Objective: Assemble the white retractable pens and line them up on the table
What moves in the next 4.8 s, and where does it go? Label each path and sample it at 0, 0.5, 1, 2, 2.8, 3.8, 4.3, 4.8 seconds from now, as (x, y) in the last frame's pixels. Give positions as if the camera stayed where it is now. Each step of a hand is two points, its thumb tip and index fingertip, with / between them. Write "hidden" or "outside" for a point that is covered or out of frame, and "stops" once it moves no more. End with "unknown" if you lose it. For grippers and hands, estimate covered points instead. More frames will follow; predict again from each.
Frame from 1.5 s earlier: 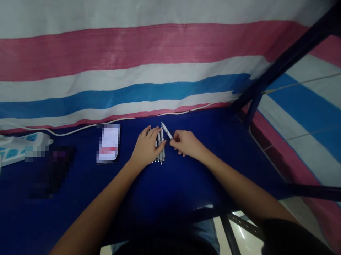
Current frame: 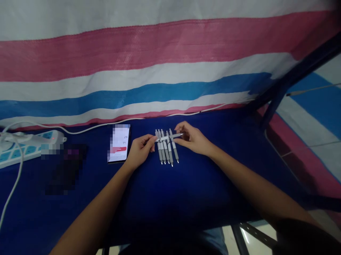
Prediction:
white retractable pen with grey grip: (168, 137) (167, 141) (166, 139) (174, 134) (174, 134) (169, 143) (169, 142) (169, 153)
left hand: (157, 137)/(154, 148) (158, 138)/(158, 143) (157, 137)/(156, 139) (160, 141)/(160, 140) (159, 141)/(159, 140) (161, 144)/(162, 142) (161, 144)/(162, 142) (168, 153)/(165, 151)
right hand: (173, 139)/(175, 134) (178, 137)/(180, 140) (178, 138)/(180, 133) (195, 125)/(196, 121) (194, 125)/(195, 122) (181, 144)/(184, 143) (179, 146)/(180, 141) (182, 154)/(180, 157)

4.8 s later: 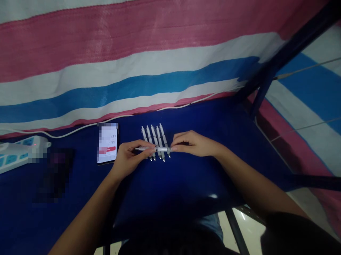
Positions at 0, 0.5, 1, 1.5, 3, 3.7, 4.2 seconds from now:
white retractable pen with grey grip: (158, 149) (173, 137) (172, 127) (175, 129) (186, 120) (176, 129) (173, 129)
white retractable pen with grey grip: (165, 140) (165, 140) (164, 138) (167, 137) hidden (144, 141) (144, 141)
left hand: (156, 149)/(154, 147) (160, 143)/(155, 132) (167, 144)/(163, 126) (171, 165)/(172, 137) (169, 130)/(169, 127) (149, 132)/(150, 120) (148, 131)/(146, 120)
right hand: (170, 149)/(170, 152) (168, 141)/(163, 115) (168, 128)/(166, 107) (169, 129)/(168, 112) (180, 116)/(184, 101) (172, 126)/(172, 111) (167, 127)/(169, 111)

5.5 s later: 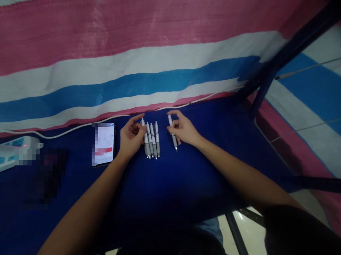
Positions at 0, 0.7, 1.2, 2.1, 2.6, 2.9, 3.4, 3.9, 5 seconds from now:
white retractable pen with grey grip: (173, 132) (172, 131) (174, 133) (175, 126) (176, 128) (179, 133) (176, 135) (179, 134) (177, 136)
white retractable pen with grey grip: (145, 137) (146, 137) (147, 137) (144, 136) (145, 137) (146, 137) (146, 138) (146, 137) (162, 136)
left hand: (148, 125)/(146, 115) (147, 125)/(146, 115) (149, 126)/(146, 115) (146, 123)/(144, 115) (147, 125)/(144, 115) (147, 125)/(144, 115) (147, 126)/(142, 117) (144, 125)/(140, 118) (153, 137)/(155, 135)
right hand: (166, 129)/(166, 115) (165, 128)/(167, 114) (167, 129)/(168, 115) (168, 123)/(173, 106) (170, 127)/(171, 108) (172, 130)/(170, 120) (172, 129)/(174, 128) (173, 123)/(182, 130) (169, 142)/(173, 150)

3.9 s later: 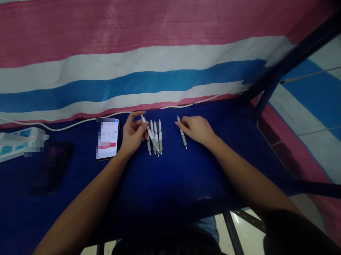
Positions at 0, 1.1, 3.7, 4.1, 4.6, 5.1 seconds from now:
white retractable pen with grey grip: (150, 134) (166, 134) (166, 121) (167, 126) (164, 123) (166, 120)
left hand: (149, 122)/(145, 115) (157, 134)/(159, 132) (149, 119)/(155, 93) (158, 130)/(162, 126) (153, 130)/(153, 129) (151, 126)/(151, 128)
right hand: (177, 122)/(185, 129) (172, 139)/(176, 147) (174, 122)/(173, 121) (172, 123)/(172, 124) (177, 117)/(178, 114) (187, 106)/(186, 106)

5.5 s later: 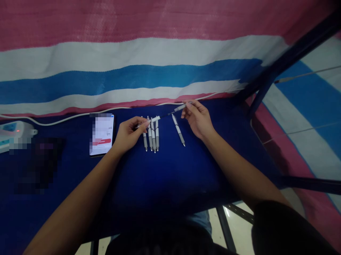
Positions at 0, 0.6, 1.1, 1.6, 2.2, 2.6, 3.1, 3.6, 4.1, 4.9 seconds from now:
white retractable pen with grey grip: (162, 118) (160, 117) (160, 118) (160, 118) (158, 122) (158, 125) (159, 125) (157, 122) (159, 126) (168, 116)
left hand: (149, 122)/(148, 124) (149, 123)/(149, 124) (149, 123)/(149, 125) (150, 124)/(149, 125) (150, 126)/(150, 126) (150, 126)/(151, 125) (150, 125)/(150, 124) (149, 125)/(149, 124) (151, 128)/(149, 125) (169, 98)/(161, 93)
right hand: (184, 102)/(183, 103) (185, 102)/(184, 103) (183, 103)/(183, 103) (183, 103)/(182, 104) (169, 121)/(169, 117) (170, 125)/(172, 121) (171, 119)/(175, 126) (170, 122)/(175, 122) (169, 121)/(174, 128) (166, 124)/(168, 133)

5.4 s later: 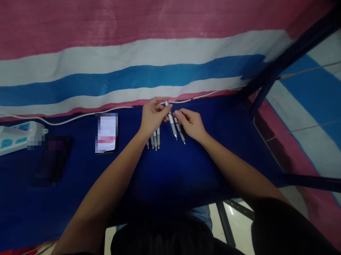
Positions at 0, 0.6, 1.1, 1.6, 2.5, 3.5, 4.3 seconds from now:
left hand: (173, 104)/(169, 99) (173, 108)/(169, 103) (170, 107)/(168, 103) (175, 110)/(172, 105) (175, 111)/(171, 103) (172, 111)/(168, 107) (174, 111)/(170, 104)

